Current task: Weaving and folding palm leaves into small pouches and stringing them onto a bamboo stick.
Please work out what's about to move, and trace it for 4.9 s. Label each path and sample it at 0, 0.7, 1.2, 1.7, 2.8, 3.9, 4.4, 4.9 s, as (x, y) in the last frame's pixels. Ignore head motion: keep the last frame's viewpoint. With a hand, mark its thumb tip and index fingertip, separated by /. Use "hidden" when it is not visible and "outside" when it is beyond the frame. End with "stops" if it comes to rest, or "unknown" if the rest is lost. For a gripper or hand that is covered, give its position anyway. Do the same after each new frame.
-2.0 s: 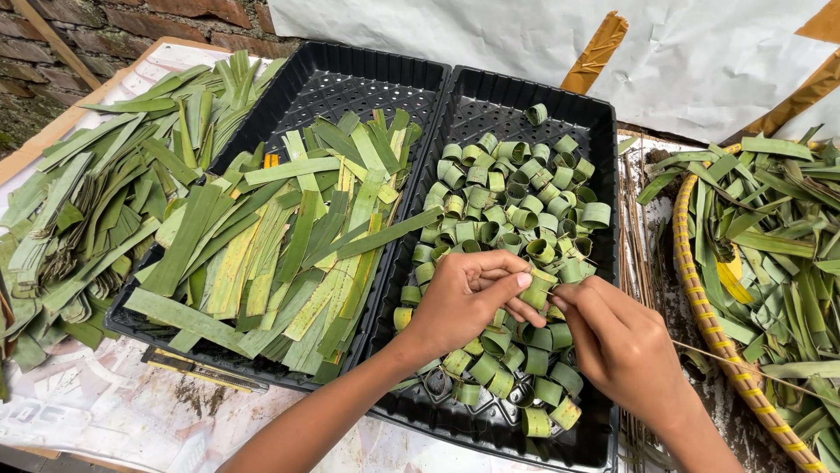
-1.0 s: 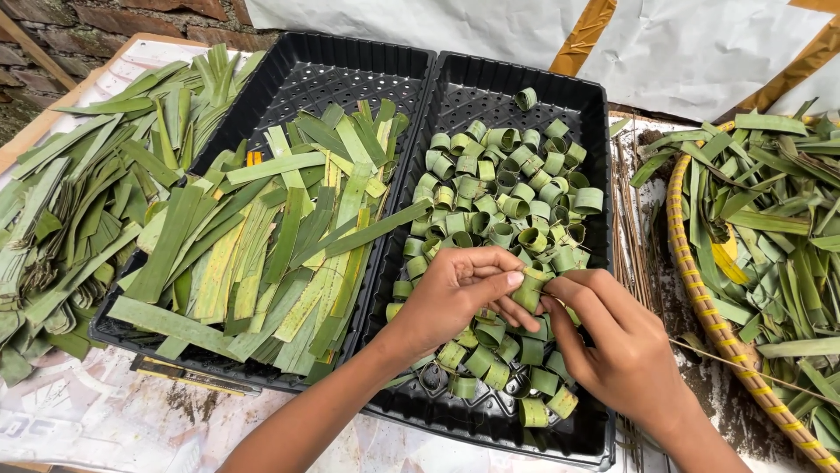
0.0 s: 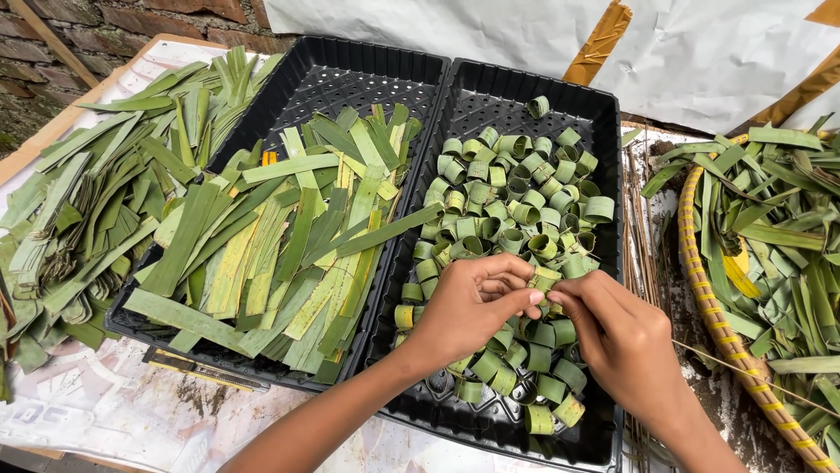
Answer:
thin bamboo stick: (709, 356) (710, 350) (707, 355) (707, 349) (688, 308) (521, 289) (536, 291) (670, 299)
green palm leaf strip: (181, 239) (181, 239) (181, 239) (181, 239) (181, 239) (163, 219) (294, 235) (487, 317)
left hand: (544, 299)/(544, 287) (540, 294)/(534, 301) (536, 296)/(528, 312) (537, 282)/(541, 286) (491, 281)/(494, 266) (178, 227)/(161, 233) (320, 263)/(328, 262) (507, 307)/(505, 310)
right hand: (557, 299)/(558, 293) (558, 298)/(551, 297) (552, 299)/(548, 302) (555, 295)/(553, 289) (550, 280)/(546, 278) (412, 287)/(404, 247) (415, 253)/(411, 212) (525, 271)/(526, 261)

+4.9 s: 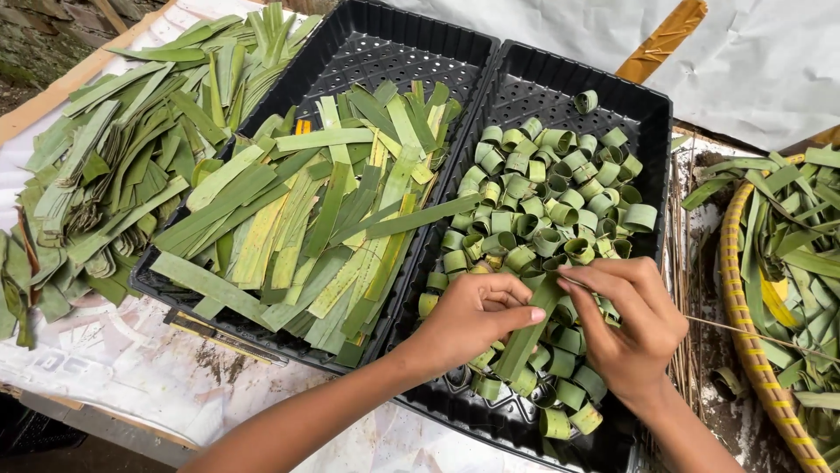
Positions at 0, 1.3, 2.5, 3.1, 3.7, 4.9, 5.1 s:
thin bamboo stick: (728, 328) (741, 341) (721, 331) (725, 332) (719, 365) (725, 379) (721, 375)
green palm leaf strip: (530, 325) (565, 316) (587, 300) (540, 259) (558, 280) (563, 287) (566, 293)
left hand: (543, 312)/(540, 315) (541, 302)/(555, 283) (566, 316)/(570, 295) (532, 270)/(533, 263) (551, 289)/(550, 280) (546, 287)/(555, 280) (553, 291)/(562, 292)
right hand: (567, 278)/(571, 269) (561, 333)/(560, 309) (576, 311)/(584, 321) (573, 295)/(579, 272) (573, 300)/(568, 301) (575, 302)/(570, 300) (582, 301)/(573, 303)

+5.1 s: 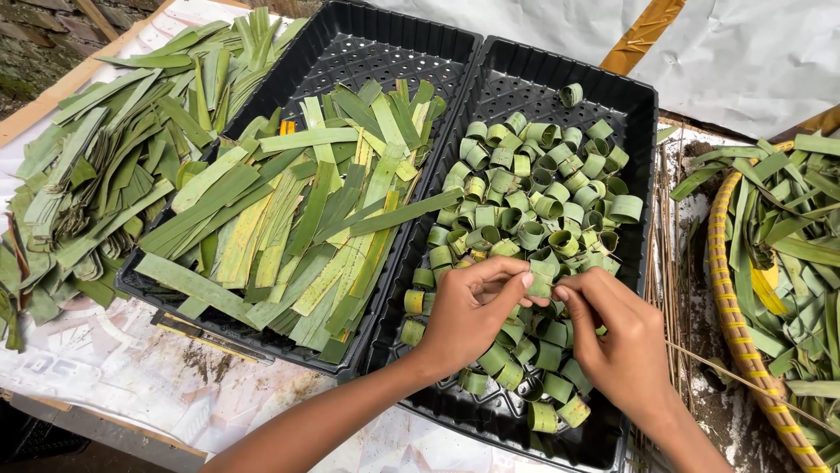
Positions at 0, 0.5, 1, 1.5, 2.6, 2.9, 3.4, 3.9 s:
left hand: (532, 281)/(541, 282) (534, 287)/(546, 293) (540, 293)/(543, 279) (533, 289)/(538, 285) (529, 289)/(532, 288) (537, 292)/(536, 289) (536, 293)/(541, 280) (533, 297)/(535, 299)
right hand: (564, 291)/(555, 293) (559, 299)/(554, 309) (559, 290)/(555, 295) (550, 294)/(541, 295) (547, 297)/(541, 302) (552, 294)/(542, 296) (553, 296)/(545, 301) (554, 299)/(547, 309)

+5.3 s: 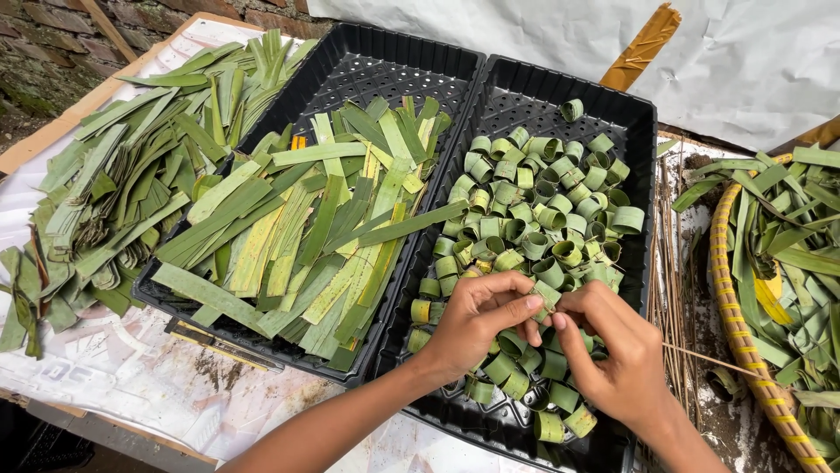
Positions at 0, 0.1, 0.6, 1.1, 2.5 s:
thin bamboo stick: (696, 355) (699, 349) (699, 353) (708, 347) (676, 338)
left hand: (543, 304)/(547, 313) (544, 303)/(547, 312) (538, 292)/(540, 301) (529, 308)/(530, 315) (508, 289)/(520, 288)
right hand: (558, 315)/(555, 319) (560, 313)/(557, 315) (564, 307)/(554, 305) (559, 308)/(554, 300) (521, 316)/(519, 274)

